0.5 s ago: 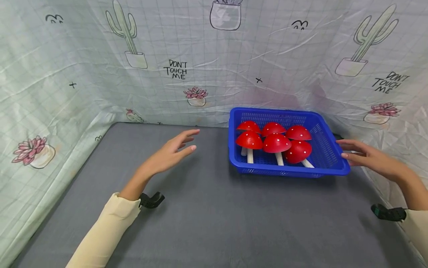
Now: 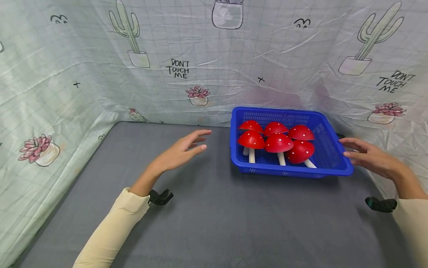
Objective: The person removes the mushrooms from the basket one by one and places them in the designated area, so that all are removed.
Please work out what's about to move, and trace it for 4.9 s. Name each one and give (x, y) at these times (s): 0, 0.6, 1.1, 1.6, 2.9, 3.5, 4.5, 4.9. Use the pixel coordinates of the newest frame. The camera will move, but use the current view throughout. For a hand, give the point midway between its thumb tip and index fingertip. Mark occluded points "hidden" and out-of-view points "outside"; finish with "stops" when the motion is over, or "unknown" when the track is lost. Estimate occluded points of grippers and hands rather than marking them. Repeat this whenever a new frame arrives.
left hand: (208, 139) (226, 138) (247, 137) (255, 137) (290, 139) (301, 142) (306, 150) (308, 152)

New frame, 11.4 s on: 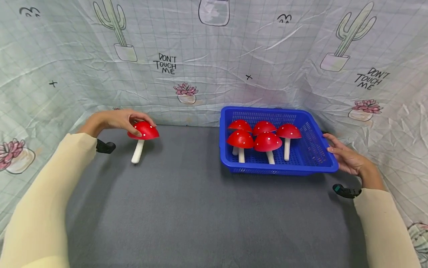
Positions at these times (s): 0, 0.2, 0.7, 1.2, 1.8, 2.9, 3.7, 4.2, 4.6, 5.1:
left hand: (145, 131) (143, 130) (139, 131) (138, 133) (142, 132) (187, 127) (238, 136) (258, 139) (270, 139) (273, 141)

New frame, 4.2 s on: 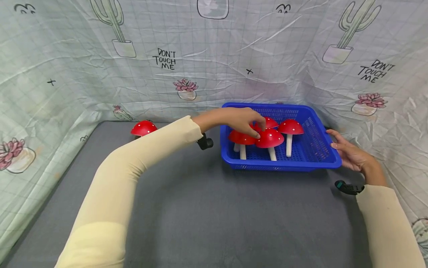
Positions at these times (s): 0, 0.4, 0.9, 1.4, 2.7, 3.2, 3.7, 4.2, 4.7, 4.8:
left hand: (260, 135) (271, 135) (275, 137) (276, 139) (277, 144) (279, 148) (281, 150) (273, 149) (271, 138) (270, 132)

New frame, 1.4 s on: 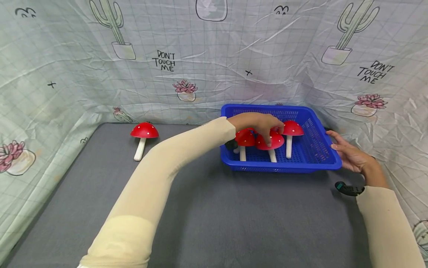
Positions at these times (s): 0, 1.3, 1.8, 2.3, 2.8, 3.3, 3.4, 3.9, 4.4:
red and white toy mushroom: (271, 144) (272, 147) (273, 149) (272, 151) (272, 152) (267, 143) (265, 138) (248, 119) (223, 117)
left hand: (275, 140) (277, 145) (279, 149) (280, 151) (273, 150) (270, 139) (269, 134) (253, 110) (227, 110)

